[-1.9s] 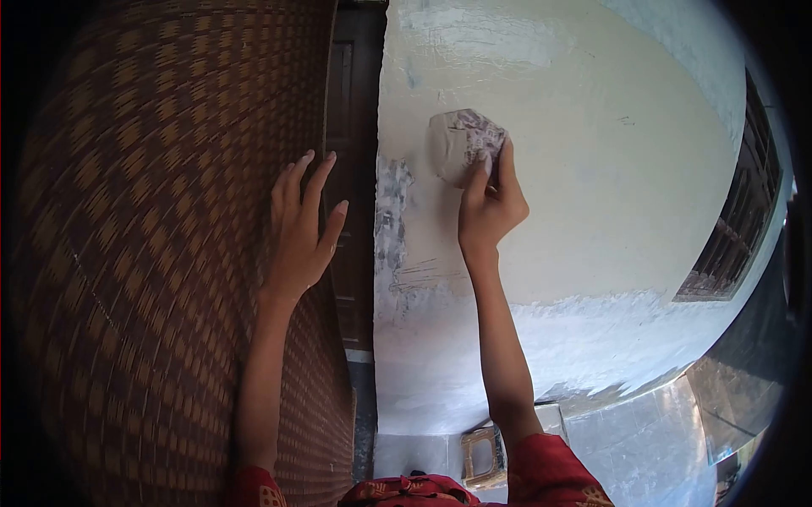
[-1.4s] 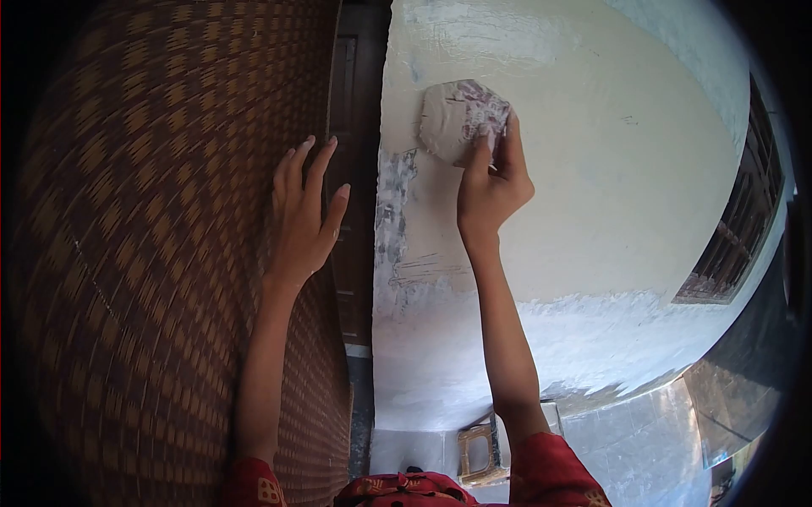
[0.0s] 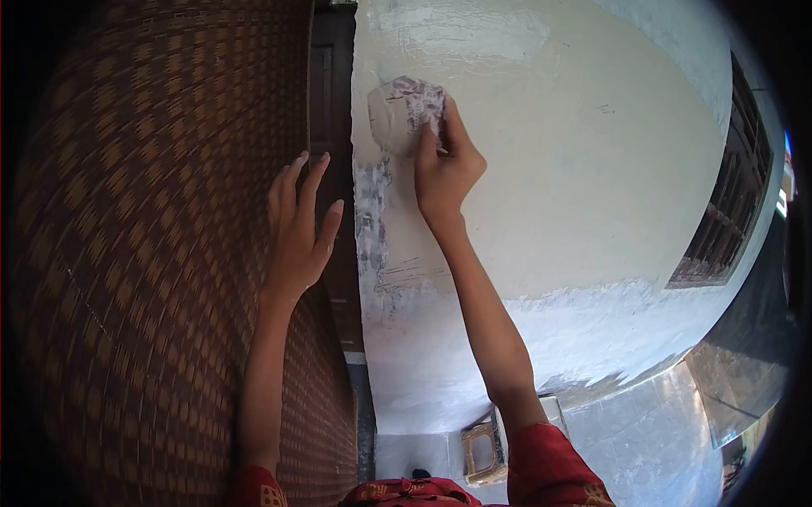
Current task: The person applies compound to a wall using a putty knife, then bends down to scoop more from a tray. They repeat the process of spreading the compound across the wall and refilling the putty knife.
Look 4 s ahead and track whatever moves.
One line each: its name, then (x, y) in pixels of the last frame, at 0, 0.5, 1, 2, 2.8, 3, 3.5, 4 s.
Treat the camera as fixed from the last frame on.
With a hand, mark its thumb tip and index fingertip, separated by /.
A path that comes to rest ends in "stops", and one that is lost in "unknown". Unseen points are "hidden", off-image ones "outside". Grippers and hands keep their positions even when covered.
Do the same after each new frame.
flat polygonal putty scraper: (407, 117) (429, 121) (431, 142) (488, 104) (396, 162) (391, 158) (450, 153) (512, 155)
left hand: (338, 203)/(323, 160) (341, 206)/(326, 162) (336, 208)/(322, 163) (329, 202)/(313, 158) (322, 215)/(307, 170) (317, 212)/(303, 167) (319, 209)/(305, 165) (322, 205)/(307, 164)
right hand: (429, 126)/(448, 97) (450, 130)/(467, 106) (452, 153)/(471, 132) (509, 117)/(528, 102) (410, 175)/(425, 149) (410, 169)/(428, 140) (471, 165)/(494, 142) (531, 172)/(548, 159)

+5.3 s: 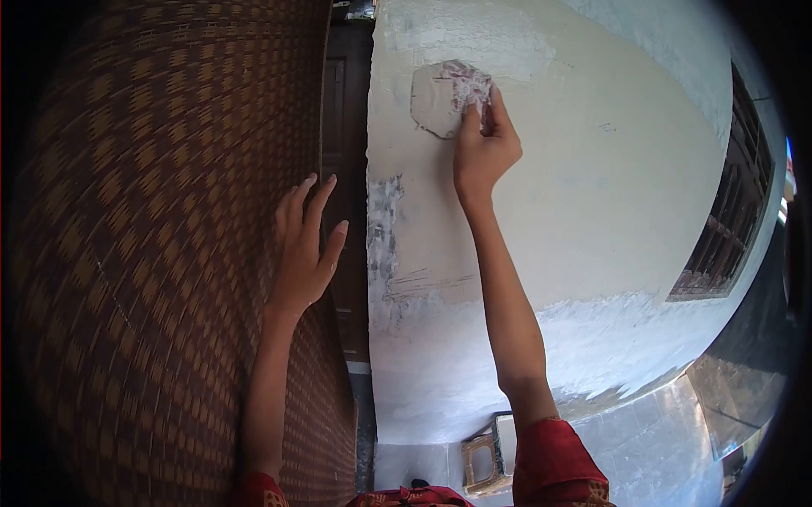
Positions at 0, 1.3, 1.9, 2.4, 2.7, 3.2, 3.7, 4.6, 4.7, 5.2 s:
flat polygonal putty scraper: (450, 99) (521, 178) (538, 161) (572, 152) (429, 159) (557, 172) (533, 171) (547, 157) (475, 148) (578, 143)
right hand: (465, 106)/(485, 85) (539, 193)/(554, 182) (556, 176)/(572, 164) (589, 166)/(602, 158) (447, 171)/(465, 150) (574, 189)/(589, 180) (553, 184)/(567, 173) (568, 172)/(580, 163) (498, 157)/(517, 139) (595, 157)/(607, 151)

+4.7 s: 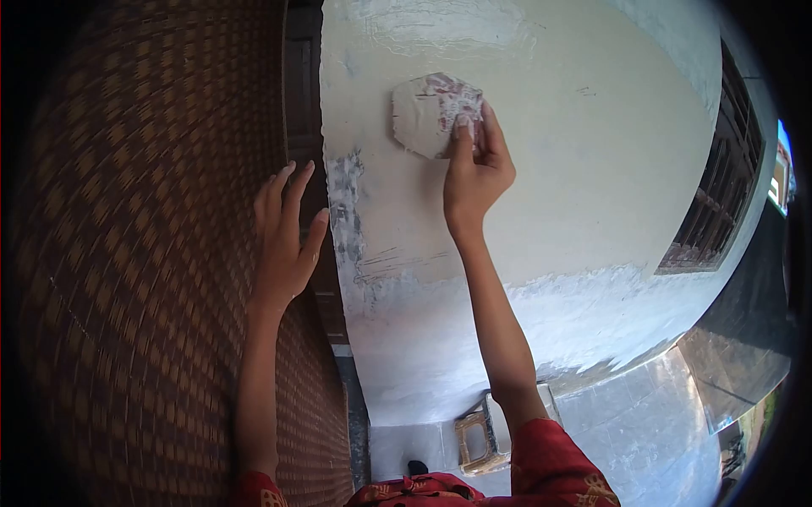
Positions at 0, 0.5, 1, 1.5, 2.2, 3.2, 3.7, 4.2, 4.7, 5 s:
flat polygonal putty scraper: (436, 115) (554, 107) (562, 140) (483, 154) (622, 358) (605, 466) (591, 438) (576, 412) (555, 400) (546, 401)
left hand: (326, 213)/(311, 169) (313, 195)/(293, 149) (315, 206)/(295, 159) (325, 209)/(307, 161) (474, 352)/(476, 312) (548, 470)/(543, 452) (541, 462)/(531, 458) (538, 447)/(529, 453) (526, 442)/(525, 448) (525, 445)/(525, 448)
right hand: (463, 124)/(483, 103) (573, 121)/(586, 115) (572, 151)/(583, 144) (506, 163)/(520, 149) (638, 369)/(649, 356) (617, 465)/(617, 462) (600, 436)/(600, 434) (582, 411)/(583, 406) (561, 397)/(558, 392) (552, 398)/(548, 395)

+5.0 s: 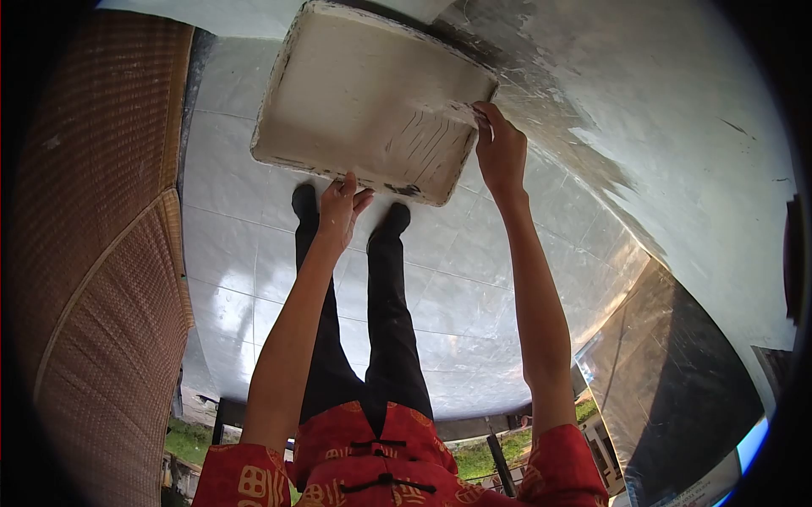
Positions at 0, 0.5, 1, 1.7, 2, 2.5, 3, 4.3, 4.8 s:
flat polygonal putty scraper: (462, 113) (450, 112) (417, 177) (428, 196) (479, 240) hidden hidden hidden hidden
left hand: (351, 169)/(357, 176) (353, 172)/(359, 179) (354, 172)/(360, 179) (354, 169)/(358, 176) (316, 215)/(322, 198) unknown
right hand: (481, 120)/(478, 104) (470, 117)/(463, 105) (432, 181)/(425, 167) (446, 190)/(443, 168) (518, 257)/(514, 211) unknown

